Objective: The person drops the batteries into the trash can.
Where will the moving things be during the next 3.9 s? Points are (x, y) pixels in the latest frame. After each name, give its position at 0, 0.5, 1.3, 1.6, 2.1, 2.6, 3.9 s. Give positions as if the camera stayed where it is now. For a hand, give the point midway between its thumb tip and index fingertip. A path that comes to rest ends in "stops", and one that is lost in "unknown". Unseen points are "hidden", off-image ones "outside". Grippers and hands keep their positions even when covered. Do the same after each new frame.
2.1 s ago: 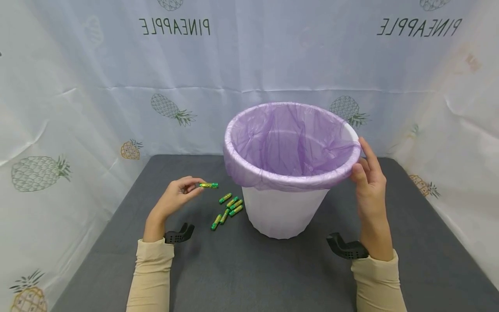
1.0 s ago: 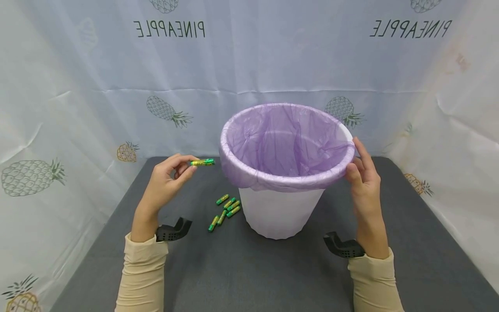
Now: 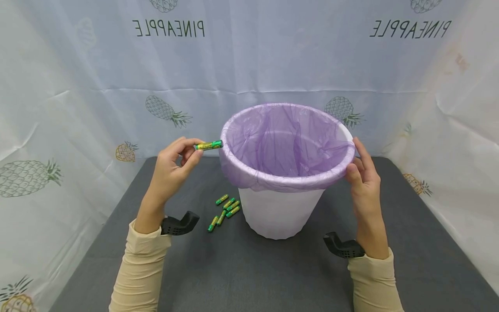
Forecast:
green and yellow battery: (209, 146) (220, 143) (233, 146) (234, 148) hidden hidden hidden
left hand: (201, 150) (212, 148) (225, 147) (227, 147) (226, 147) (212, 158) (209, 188)

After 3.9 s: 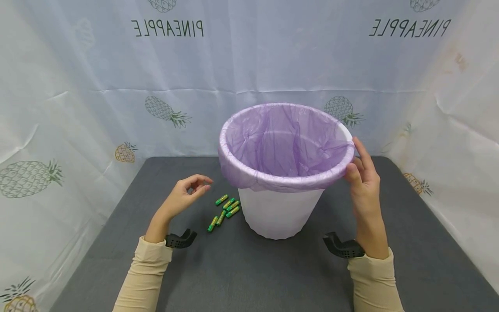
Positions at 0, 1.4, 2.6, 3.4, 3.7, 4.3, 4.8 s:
green and yellow battery: (213, 224) (213, 224) (214, 223) (213, 212) (212, 205) (212, 193) (212, 177)
left hand: (209, 188) (213, 223) (212, 228) (212, 216) (211, 209) (211, 196) (210, 182)

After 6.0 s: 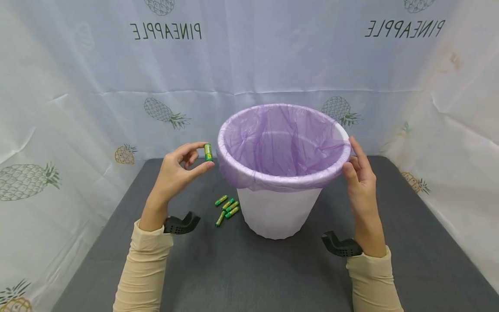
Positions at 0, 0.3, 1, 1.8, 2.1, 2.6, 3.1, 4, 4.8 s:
green and yellow battery: (208, 153) (212, 147) (224, 141) hidden hidden hidden hidden hidden hidden
left hand: (208, 157) (213, 152) (226, 147) (224, 145) (215, 153) (211, 166) (211, 176) (212, 185) (214, 195)

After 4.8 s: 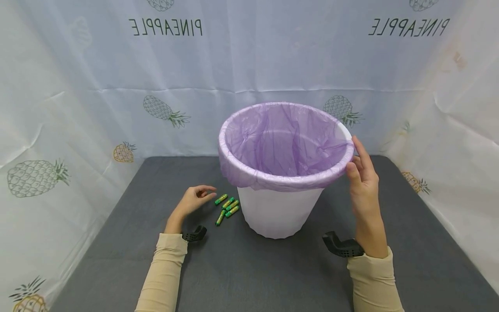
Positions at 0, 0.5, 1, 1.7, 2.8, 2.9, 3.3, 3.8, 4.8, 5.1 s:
green and yellow battery: (221, 199) (221, 199) (221, 199) (220, 199) (212, 184) (211, 183) (209, 176) (202, 164) (203, 146) (214, 142)
left hand: (214, 195) (215, 199) (218, 203) (216, 202) (206, 189) (205, 187) (202, 181) (196, 168) (196, 149) (205, 146)

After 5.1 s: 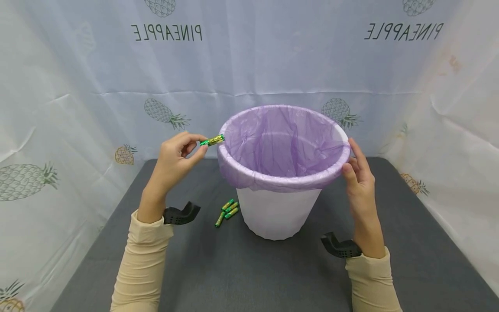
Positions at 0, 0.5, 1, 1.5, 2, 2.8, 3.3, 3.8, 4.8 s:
green and yellow battery: (212, 141) (226, 140) (230, 144) hidden hidden hidden hidden hidden hidden
left hand: (204, 147) (218, 146) (224, 145) (217, 148) (209, 156) (205, 175) (213, 186) (216, 194) (218, 218)

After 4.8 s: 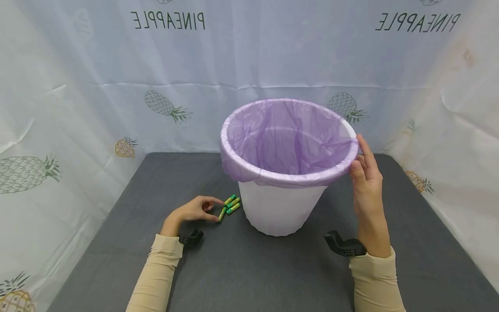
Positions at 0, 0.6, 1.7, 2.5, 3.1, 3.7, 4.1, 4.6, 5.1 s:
green and yellow battery: (222, 214) (221, 217) (221, 218) (218, 211) (216, 190) (209, 172) (208, 155) (212, 141) (223, 137)
left hand: (219, 215) (220, 218) (221, 222) (217, 215) (216, 194) (209, 174) (208, 158) (212, 144) (225, 140)

